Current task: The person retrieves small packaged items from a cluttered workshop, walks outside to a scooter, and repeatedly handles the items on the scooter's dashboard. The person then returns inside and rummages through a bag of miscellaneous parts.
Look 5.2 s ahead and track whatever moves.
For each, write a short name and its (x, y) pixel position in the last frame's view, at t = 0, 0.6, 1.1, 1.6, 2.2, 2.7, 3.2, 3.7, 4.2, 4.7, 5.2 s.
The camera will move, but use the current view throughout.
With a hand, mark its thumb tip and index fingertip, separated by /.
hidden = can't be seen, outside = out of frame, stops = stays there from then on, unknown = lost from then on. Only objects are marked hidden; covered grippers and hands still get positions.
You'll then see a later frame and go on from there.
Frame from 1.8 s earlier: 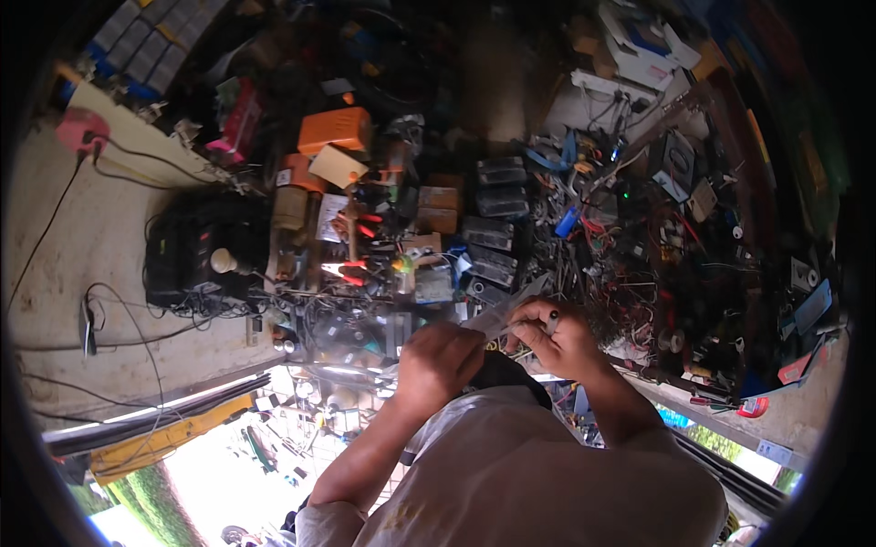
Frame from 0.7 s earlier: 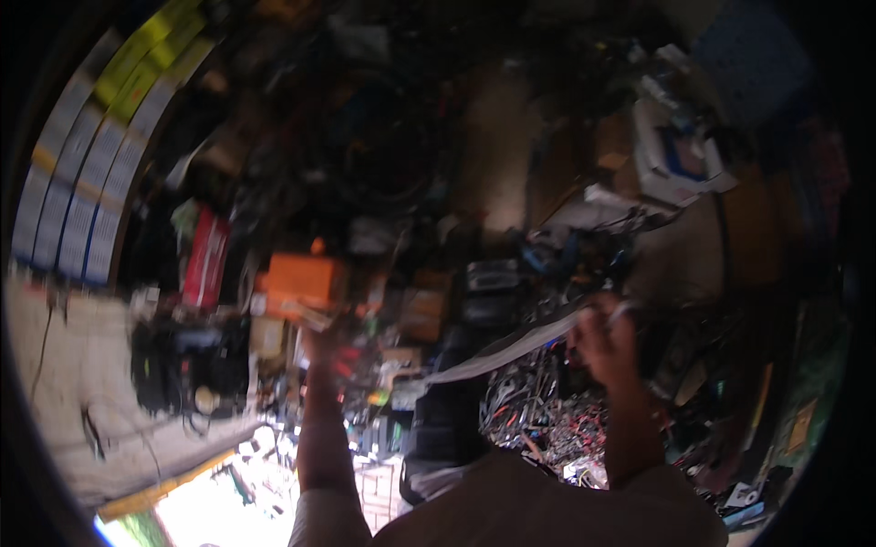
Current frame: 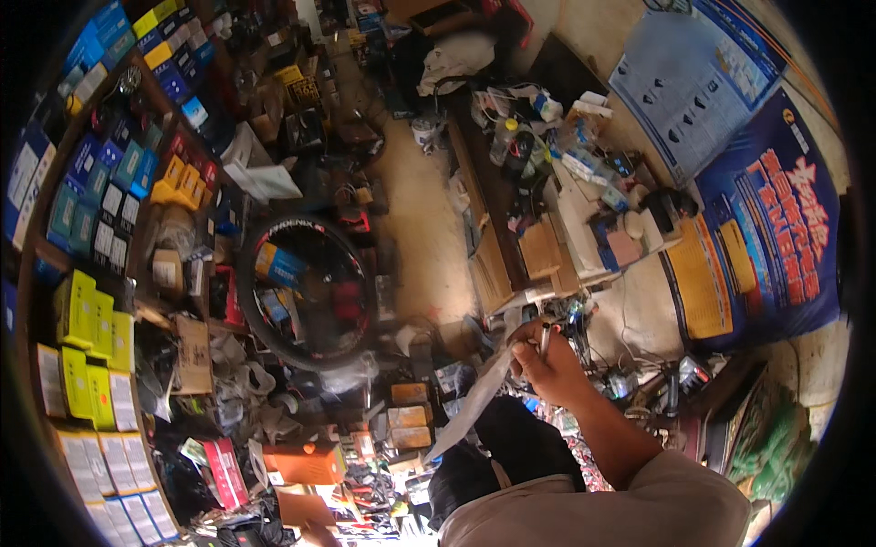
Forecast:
tan notebook: (304, 509) (310, 208) (384, 122) (394, 73) (451, 68) (443, 50) (433, 51) (451, 100) (425, 181) (478, 202) (479, 195)
clear plastic bag: (475, 392) (442, 138) (417, 96) (427, 47) (422, 78) (429, 99) (444, 81) (448, 85) (448, 85) hidden hidden
yellow license plate: hidden (325, 275) (387, 150) (416, 102) (430, 87) (452, 103) (456, 87) stops
pen: (545, 341) (489, 111) (409, 89) (450, 44) hidden hidden hidden hidden (401, 190) (471, 227) (475, 220)
left hand: (301, 514)/(304, 516) (325, 277)/(348, 261) (391, 148)/(404, 149) (399, 82)/(403, 86) (432, 69)/(434, 75) (427, 53)/(429, 59) (416, 48)/(419, 53) (435, 95)/(437, 106) (453, 146)/(447, 157) (446, 115)/(445, 122) (440, 116)/(442, 115)
right hand: (516, 346)/(515, 348) (463, 111)/(457, 113) (403, 91)/(398, 87) (445, 44)/(443, 42) (447, 72)/(446, 79) (452, 93)/(449, 101) (445, 75)/(441, 82) (438, 113)/(438, 117) (411, 189)/(412, 191) (470, 215)/(476, 220) (475, 210)/(481, 216)

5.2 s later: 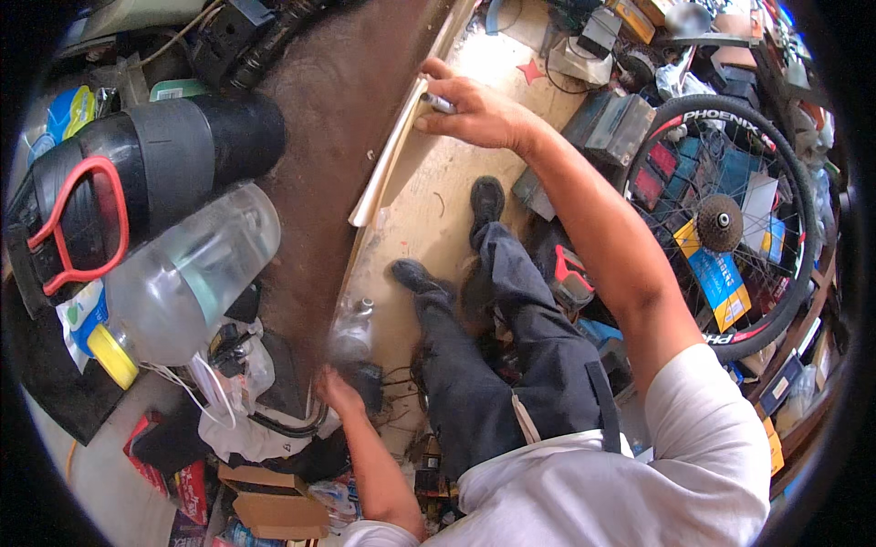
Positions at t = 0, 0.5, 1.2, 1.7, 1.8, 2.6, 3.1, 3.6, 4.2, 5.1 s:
tan notebook: (393, 153) (561, 188) (371, 319) (345, 303) hidden hidden hidden hidden hidden hidden
wooden desk drawer: (356, 253) (442, 283) (461, 296) (461, 296) (461, 296) (402, 251) (369, 208) hidden hidden hidden
pen: (439, 103) (631, 192) (418, 330) (352, 314) (338, 305) hidden hidden (742, 37) hidden hidden
left hand: (332, 372)/(326, 369) (404, 387)/(387, 389) (342, 353)/(346, 333) (328, 350)/(332, 336) (331, 358)/(338, 347) (368, 355)/(366, 336) (415, 316)/(424, 296) (725, 2)/outside unknown
right hand: (421, 128)/(410, 109) (601, 196)/(595, 176) (400, 335)/(397, 328) (334, 320)/(328, 307) (324, 320)/(320, 307) (419, 244)/(408, 219) (560, 157)/(524, 179) (740, 32)/(719, 21) unknown

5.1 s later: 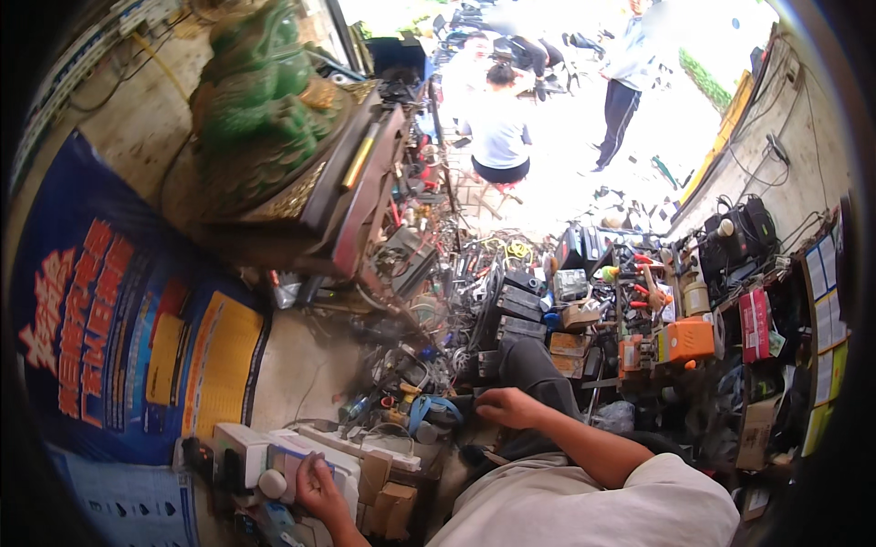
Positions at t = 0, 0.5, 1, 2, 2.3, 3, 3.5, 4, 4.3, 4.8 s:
bunch of keys and key cards with blue lanyard: hidden (349, 80) (349, 80) (349, 80) (356, 101) (340, 37) outside (566, 76) (609, 187) (592, 153)
left hand: (318, 463)/(313, 455) (425, 138)/(401, 89) unknown
right hand: (482, 410)/(478, 403) (571, 126)/(568, 114) (509, 36)/(503, 25) (384, 34)/(379, 23) (348, 86)/(337, 87) (342, 15)/(339, 10) outside (567, 37)/(564, 39) (617, 152)/(616, 152) (610, 136)/(611, 138)

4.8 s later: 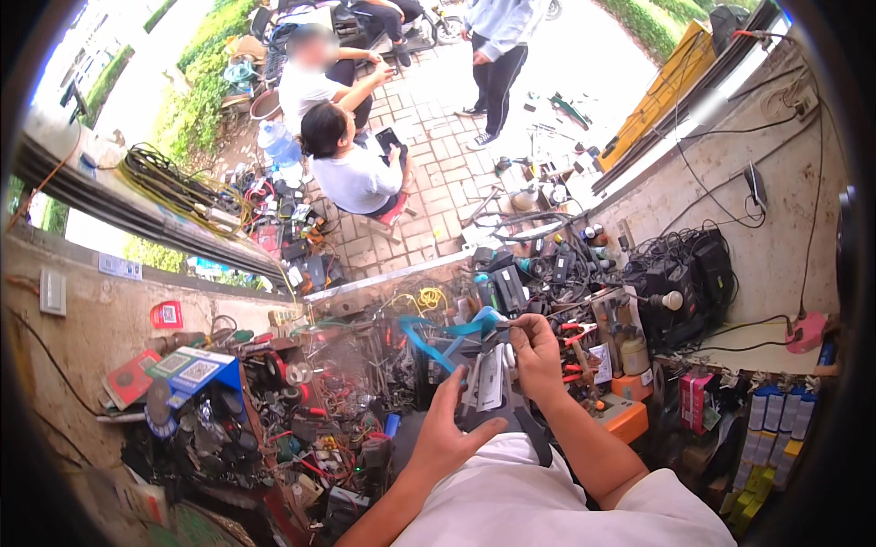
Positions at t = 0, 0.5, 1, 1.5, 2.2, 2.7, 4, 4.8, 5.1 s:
bunch of keys and key cards with blue lanyard: (486, 366) (476, 295) (445, 210) (455, 149) (449, 93) (435, 46) outside outside outside
left hand: (497, 419)/(461, 371) (458, 308)/(452, 289) (408, 180)/(415, 178) (442, 132)/(446, 133) (444, 92)/(439, 88) (434, 44)/(434, 42) outside outside outside
right hand: (512, 328)/(514, 323) (501, 265)/(501, 264) (459, 189)/(455, 190) (470, 138)/(467, 141) (458, 88)/(460, 88) (444, 38)/(444, 39) outside outside outside

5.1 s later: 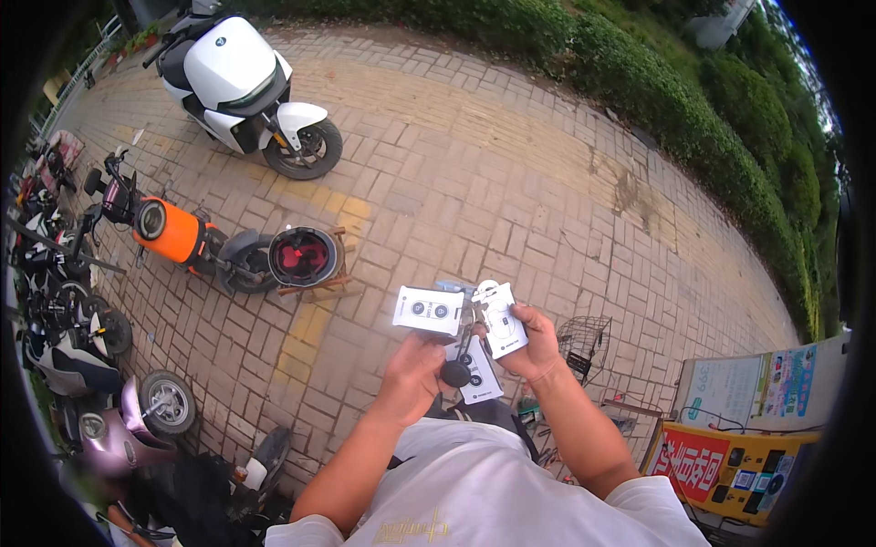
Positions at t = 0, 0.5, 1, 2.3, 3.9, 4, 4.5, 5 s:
bunch of keys and key cards with blue lanyard: (465, 328) (463, 106) (425, 16) outside (198, 41) (199, 41) (204, 34) (205, 35)
white scooter's black handlebar with dashboard: (200, 14) (200, 14) (200, 14) (200, 14) (186, 30) stops
left hand: (441, 350)/(448, 329) (429, 114)/(451, 112) (409, 16)/(419, 20) outside (245, 10)/(250, 10) (248, 8)/(252, 8) outside (253, 21)/(253, 28)
right hand: (516, 306)/(485, 297) (499, 104)/(474, 102) (450, 13)/(430, 18) outside (189, 46)/(195, 44) stops

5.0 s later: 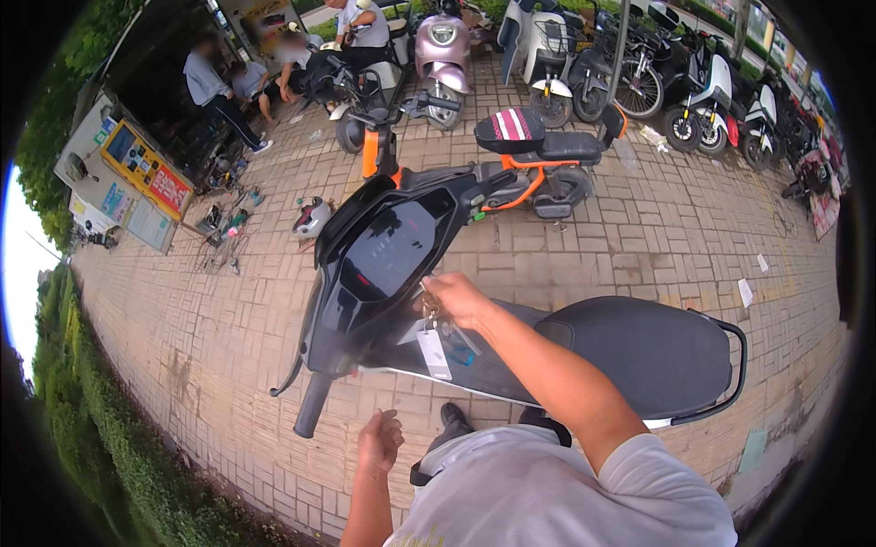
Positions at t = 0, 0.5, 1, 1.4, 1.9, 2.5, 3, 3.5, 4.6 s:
bunch of keys and key cards with blue lanyard: (434, 325) (438, 327) (479, 340) (509, 348) (494, 362) (446, 318) (443, 316) (443, 324) (472, 365)
left hand: (376, 410)/(395, 412) (411, 355)/(411, 346) (428, 350)/(427, 348) (474, 347)/(475, 336) (472, 314)/(470, 292) (415, 322)/(428, 318) (415, 329)/(430, 328) (407, 341)/(417, 335) (446, 326)/(444, 336)
right hand: (424, 277)/(420, 297) (429, 283)/(426, 300) (496, 314)/(481, 321) (511, 356)/(536, 297) (510, 345)/(501, 347) (439, 272)/(437, 282) (439, 276)/(435, 281) (435, 285)/(434, 292) (502, 337)/(485, 344)

